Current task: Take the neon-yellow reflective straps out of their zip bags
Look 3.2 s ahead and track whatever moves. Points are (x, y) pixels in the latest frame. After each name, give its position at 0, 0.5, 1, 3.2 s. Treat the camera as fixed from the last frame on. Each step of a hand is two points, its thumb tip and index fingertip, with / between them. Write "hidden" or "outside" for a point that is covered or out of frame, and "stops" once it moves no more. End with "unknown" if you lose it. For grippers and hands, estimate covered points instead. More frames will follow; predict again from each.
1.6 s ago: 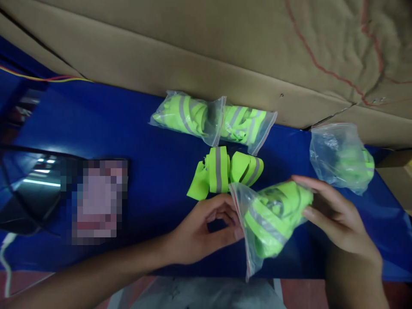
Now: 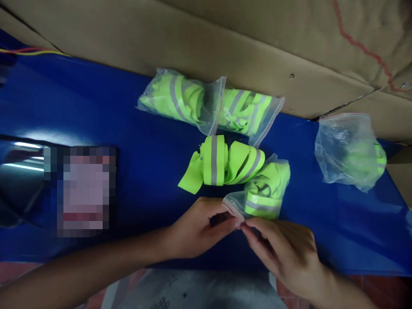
neon-yellow reflective strap: (267, 189) (267, 191) (265, 187) (285, 179)
clear zip bag: (260, 194) (261, 204) (257, 196) (309, 199)
left hand: (240, 222)/(243, 226) (234, 215)/(228, 227) (234, 250)/(255, 249) (232, 245)/(246, 221)
right hand: (250, 233)/(248, 226) (276, 228)/(278, 231) unknown

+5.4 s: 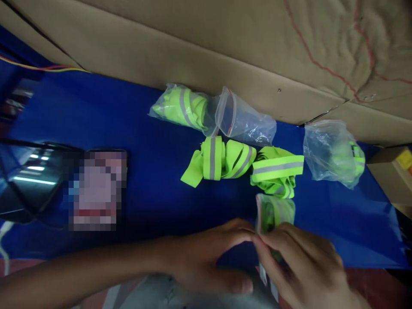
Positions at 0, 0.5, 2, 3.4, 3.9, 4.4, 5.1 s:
neon-yellow reflective strap: (277, 216) (258, 184) (258, 190) (270, 214) (275, 216) (253, 197) (236, 174)
clear zip bag: (275, 221) (249, 188) (249, 201) (266, 209) hidden hidden hidden
left hand: (256, 297)/(261, 260) (238, 205)/(233, 213) (225, 204)/(215, 213) (238, 220)/(232, 211) (234, 222)/(228, 209) (232, 203)/(223, 193) (224, 232)/(229, 235)
right hand: (257, 235)/(261, 249) (240, 211)/(234, 210) unknown

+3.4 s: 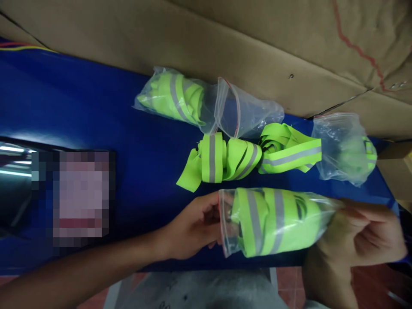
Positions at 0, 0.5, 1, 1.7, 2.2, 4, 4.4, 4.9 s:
neon-yellow reflective strap: (277, 221) (284, 227) (257, 199) (238, 174) stops
clear zip bag: (276, 221) hidden hidden hidden (311, 95) stops
neon-yellow reflective strap: (172, 97) (172, 97) (172, 97) (172, 97) (172, 97) (253, 239) (261, 213) (261, 214)
clear zip bag: (177, 100) (177, 100) (177, 100) (177, 100) (177, 100) (250, 255) (247, 222) (247, 223)
left hand: (242, 232)/(235, 218) (238, 237)/(230, 219) (234, 210)/(224, 196) (226, 241)/(231, 246) (228, 245)/(231, 251) (249, 291)/(227, 277) (246, 245)/(252, 241) (241, 227)/(234, 234)

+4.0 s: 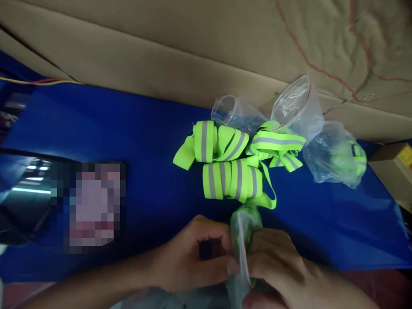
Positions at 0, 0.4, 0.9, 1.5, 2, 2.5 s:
neon-yellow reflective strap: (248, 236) (256, 214) (257, 216) (256, 211) (255, 210) (252, 204)
clear zip bag: (245, 249) (244, 223) (245, 225) (248, 222) (246, 218) (243, 215)
left hand: (244, 280)/(226, 274) (243, 243)/(249, 241) (239, 229)/(233, 237) (244, 250)/(241, 251) (242, 235)/(242, 244) (243, 242)/(243, 243)
right hand: (246, 307)/(247, 278) (238, 236)/(241, 231) (249, 220)/(249, 220) (237, 236)/(240, 235) (240, 230)/(237, 225) (241, 230)/(238, 228)

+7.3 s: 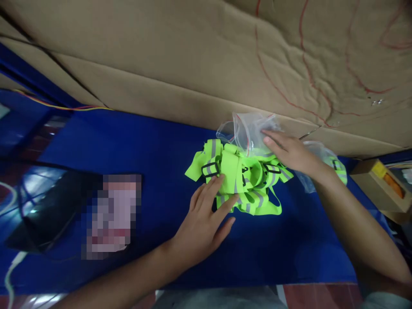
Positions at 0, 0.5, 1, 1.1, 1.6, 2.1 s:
neon-yellow reflective strap: (237, 174) (244, 182) (244, 183) (244, 182) (240, 182) (240, 182)
clear zip bag: (256, 133) (201, 133) (206, 125) (210, 133) stops
zip bag with neon-yellow strap: (335, 167) (335, 167) (335, 167) (334, 167) (333, 168) (359, 162)
left hand: (228, 215)/(239, 198) (232, 219)/(242, 204) (232, 219)/(242, 205) (230, 221)/(241, 208) (237, 240)/(249, 240) (240, 247)/(254, 247)
right hand: (264, 141)/(260, 133) (206, 137)/(215, 135) (234, 105)/(236, 114) (269, 101)/(265, 110) (314, 173)/(322, 156) (338, 179)/(389, 162)

